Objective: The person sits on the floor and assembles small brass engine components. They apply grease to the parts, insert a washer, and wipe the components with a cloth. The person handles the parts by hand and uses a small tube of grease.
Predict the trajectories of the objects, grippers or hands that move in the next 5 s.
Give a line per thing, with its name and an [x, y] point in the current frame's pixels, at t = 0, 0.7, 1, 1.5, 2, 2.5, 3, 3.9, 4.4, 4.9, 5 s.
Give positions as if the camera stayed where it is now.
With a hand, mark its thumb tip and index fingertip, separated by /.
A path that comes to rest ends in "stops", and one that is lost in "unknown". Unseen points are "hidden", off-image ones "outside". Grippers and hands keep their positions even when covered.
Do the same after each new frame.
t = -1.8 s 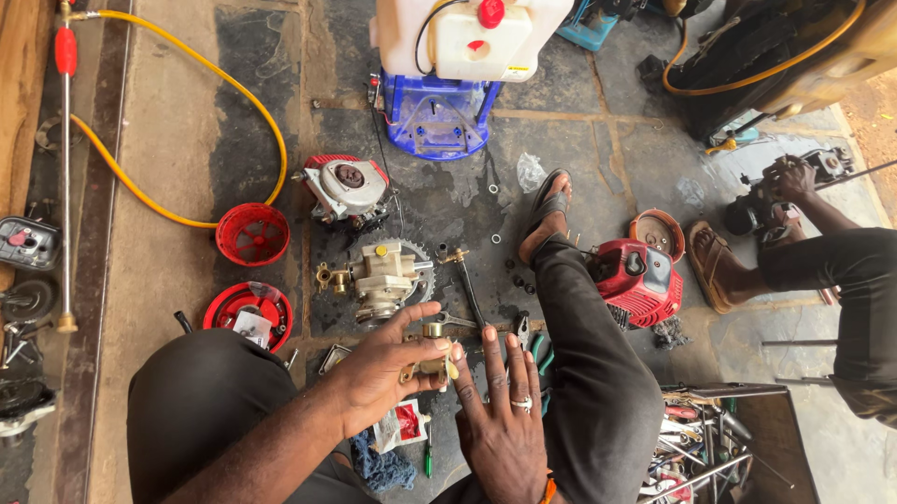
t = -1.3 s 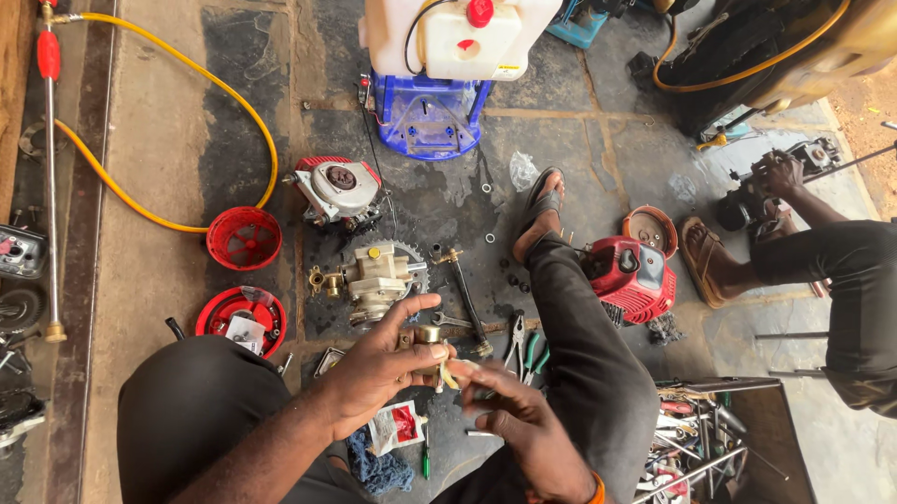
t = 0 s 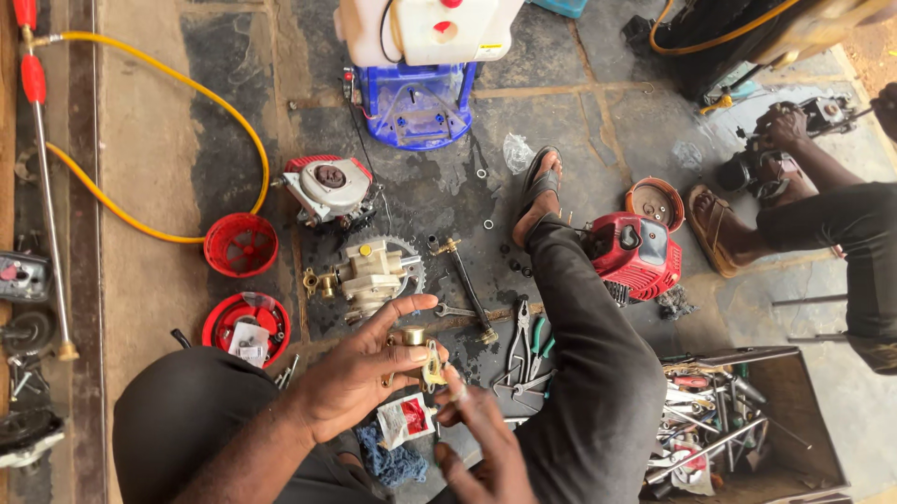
brass pump cylinder head fitting: [416, 357] [418, 351] [417, 347] [434, 370] [416, 387] [421, 387] [409, 376] [421, 376] [421, 377] [427, 376] [428, 376]
left hand: [416, 349]/[433, 306] [427, 348]/[424, 290] [429, 346]/[421, 295] [448, 388]/[450, 321] [412, 377]/[441, 346] [415, 373]/[439, 343] [412, 379]/[429, 332] [425, 384]/[436, 341] [417, 365]/[439, 331] [422, 365]/[448, 329] [424, 367]/[451, 330]
right hand: [445, 451]/[455, 375] [409, 452]/[446, 368] [421, 445]/[449, 366] [493, 475]/[443, 393] [503, 446]/[483, 410] [477, 444]/[438, 400] [482, 476]/[438, 401] [472, 461]/[443, 408] [429, 435]/[463, 345] [425, 426]/[467, 332] [424, 425]/[469, 332]

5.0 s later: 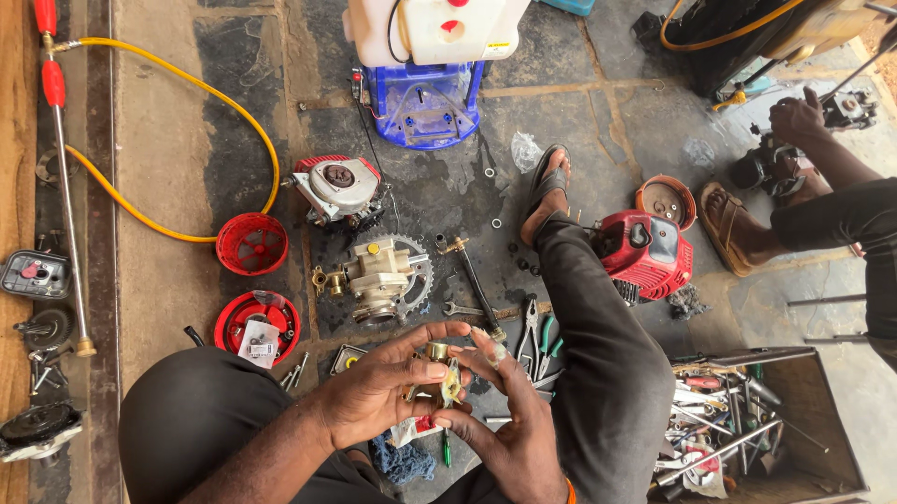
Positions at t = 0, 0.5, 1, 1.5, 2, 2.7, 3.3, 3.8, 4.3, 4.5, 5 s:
left hand: [434, 365]/[461, 330] [432, 367]/[461, 329] [445, 381]/[468, 334] [461, 389]/[476, 349] [470, 394]/[479, 350] [442, 365]/[464, 335] [450, 376]/[452, 327] [429, 387]/[454, 350] [447, 381]/[445, 313] [455, 382]/[439, 301] [453, 367]/[453, 353]
right hand: [435, 423]/[480, 331] [438, 423]/[484, 326] [448, 424]/[479, 336] [460, 430]/[477, 338] [468, 428]/[491, 340] [463, 448]/[461, 367] [473, 446]/[459, 378] [530, 441]/[507, 396] [442, 405]/[481, 338] [451, 405]/[483, 336] [451, 402]/[476, 319]

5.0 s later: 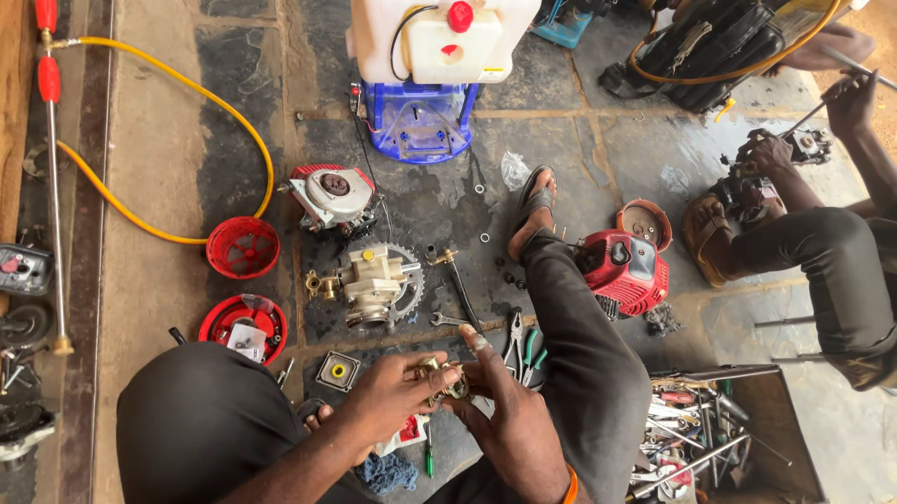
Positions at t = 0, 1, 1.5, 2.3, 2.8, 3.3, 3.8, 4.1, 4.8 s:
brass pump cylinder head fitting: [446, 382] [453, 374] [453, 391] [423, 268] [411, 261] [402, 270] stops
blue cloth rag: [387, 472] [387, 472] [387, 472] [387, 472] [387, 472] [387, 472] [387, 472] [387, 472] [376, 446]
left hand: [450, 374]/[448, 361] [439, 360]/[451, 347] [422, 367]/[454, 362] [267, 242]/[269, 250] [278, 246]/[293, 253] [282, 243]/[300, 248] [275, 236]/[294, 241] [279, 243]/[289, 248] [237, 250]/[262, 266]
right hand: [447, 409]/[475, 328] [445, 391]/[482, 335] [430, 404]/[498, 350] [417, 262]/[422, 254] [403, 258]/[405, 247] [395, 262]/[405, 251] [444, 254]/[452, 257] [434, 303]/[442, 295] [362, 434]/[356, 420]

